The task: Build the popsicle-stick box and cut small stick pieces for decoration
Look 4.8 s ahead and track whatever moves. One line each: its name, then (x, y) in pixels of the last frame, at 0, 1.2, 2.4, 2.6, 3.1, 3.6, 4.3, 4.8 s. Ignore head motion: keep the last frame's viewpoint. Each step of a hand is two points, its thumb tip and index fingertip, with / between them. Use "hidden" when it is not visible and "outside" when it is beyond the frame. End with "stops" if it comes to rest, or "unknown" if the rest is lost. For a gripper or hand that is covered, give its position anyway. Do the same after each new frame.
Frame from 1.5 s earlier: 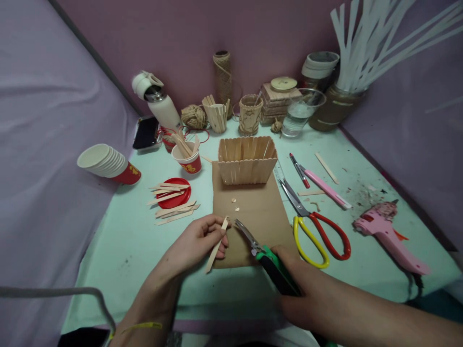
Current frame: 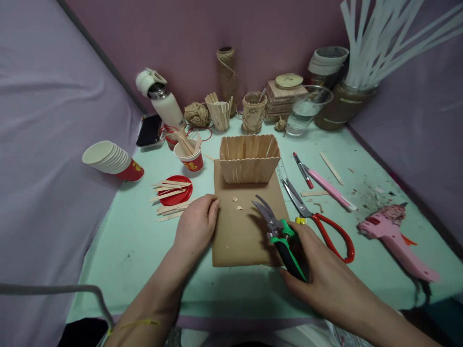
green-handled pruning shears: (279, 236) (276, 219) (270, 239) stops
left hand: (218, 201)/(220, 206) (231, 205)/(232, 206) (234, 198)/(236, 199) (231, 195)/(232, 198) (237, 207)/(236, 202) (237, 204)/(233, 201) stops
right hand: (287, 264)/(280, 225) (279, 240)/(283, 211) (258, 209)/(255, 211) (258, 207)/(256, 210) (241, 201)/(245, 204) stops

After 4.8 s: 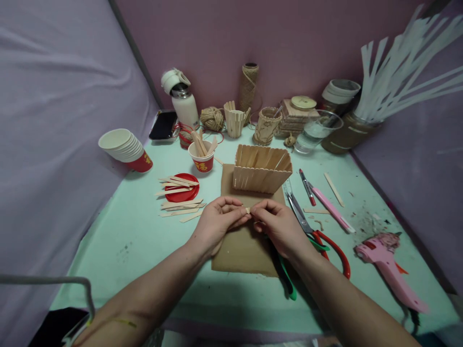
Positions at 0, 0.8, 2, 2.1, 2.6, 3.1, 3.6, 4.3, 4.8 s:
small cut stick piece: (249, 210) (247, 212) (238, 213) stops
left hand: (249, 209)/(239, 205) (249, 210)/(241, 205) (234, 203)/(240, 202) (234, 203)/(240, 199) (199, 195)/(199, 196) (191, 219)/(196, 221) (196, 202)/(199, 205) (215, 181)/(218, 187) (227, 190)/(230, 197)
right hand: (249, 208)/(254, 213) (248, 208)/(251, 216) (273, 204)/(274, 216) (273, 204)/(275, 216) (276, 209)/(277, 220) (271, 213)/(273, 225) (269, 215)/(272, 228) (281, 219)/(278, 230) (358, 120)/(348, 129)

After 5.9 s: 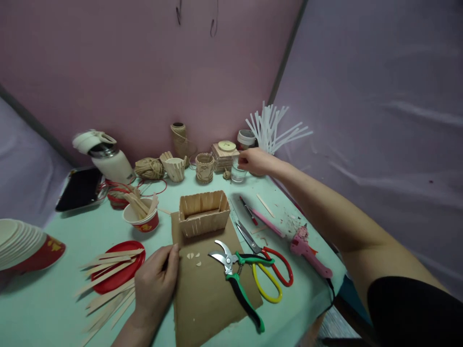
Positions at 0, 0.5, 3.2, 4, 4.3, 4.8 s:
plastic-wrapped pack of popsicle sticks: (225, 152) (221, 150) hidden (186, 279) (169, 274) (171, 265)
left hand: (178, 250)/(180, 252) (178, 251)/(181, 257) (180, 251)/(184, 260) (147, 269)/(179, 246) (156, 259)/(165, 239) (147, 248)/(163, 241)
right hand: (240, 164)/(241, 166) (222, 144)/(225, 140) unknown

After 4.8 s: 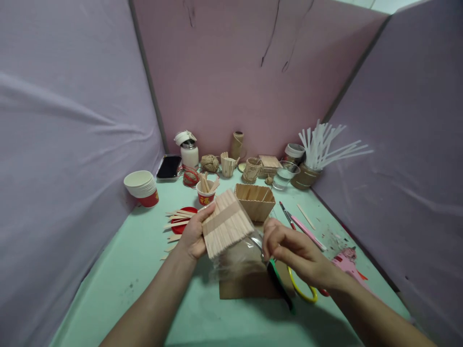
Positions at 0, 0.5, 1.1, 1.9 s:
plastic-wrapped pack of popsicle sticks: (226, 224) (220, 212) (226, 217) (261, 244)
left hand: (216, 205)/(225, 205) (205, 201)/(211, 193) (213, 205)/(219, 197) (241, 228)/(242, 220)
right hand: (271, 249)/(271, 259) (262, 230)/(264, 226) (252, 231)/(248, 224) (281, 251)/(271, 236)

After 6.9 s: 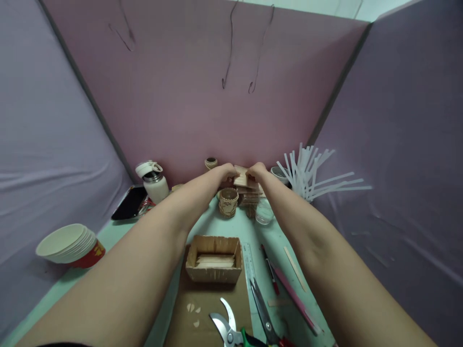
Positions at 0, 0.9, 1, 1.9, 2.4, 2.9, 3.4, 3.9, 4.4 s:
bundle of popsicle sticks: hidden (275, 243) (293, 262) (294, 255) (288, 256) stops
brown paper band: hidden (292, 244) (315, 270) (352, 280) outside hidden hidden hidden hidden
popsicle stick: hidden hidden hidden hidden hidden hidden hidden (314, 249) (280, 199)
left hand: (243, 169)/(240, 170) (293, 233)/(292, 237) (311, 254)/(313, 262) (292, 244)/(307, 257) (320, 327)/(312, 308) outside outside outside outside
right hand: (244, 168)/(247, 168) (296, 251)/(294, 257) (319, 279)/(315, 284) (362, 261)/(356, 263) outside unknown

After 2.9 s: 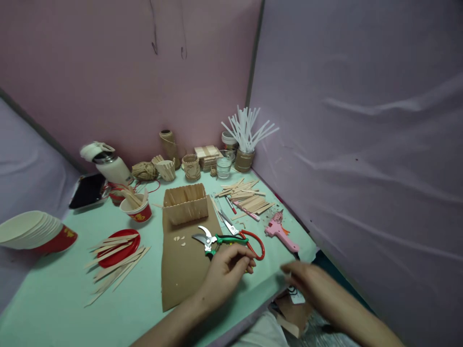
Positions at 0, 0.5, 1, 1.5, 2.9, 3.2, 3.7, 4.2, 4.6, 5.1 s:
popsicle stick: hidden hidden (251, 176) (229, 154) (223, 166) stops
popsicle stick: hidden hidden hidden hidden hidden hidden (242, 193) (239, 170) (225, 151) (218, 164)
left hand: (254, 257)/(254, 259) (230, 255)/(237, 256) (224, 254)/(230, 254) (225, 250)/(229, 253) (226, 254)/(232, 254) (225, 254)/(231, 253) (225, 254)/(232, 253) (227, 258)/(235, 256) (227, 258)/(235, 256) (228, 262)/(237, 259)

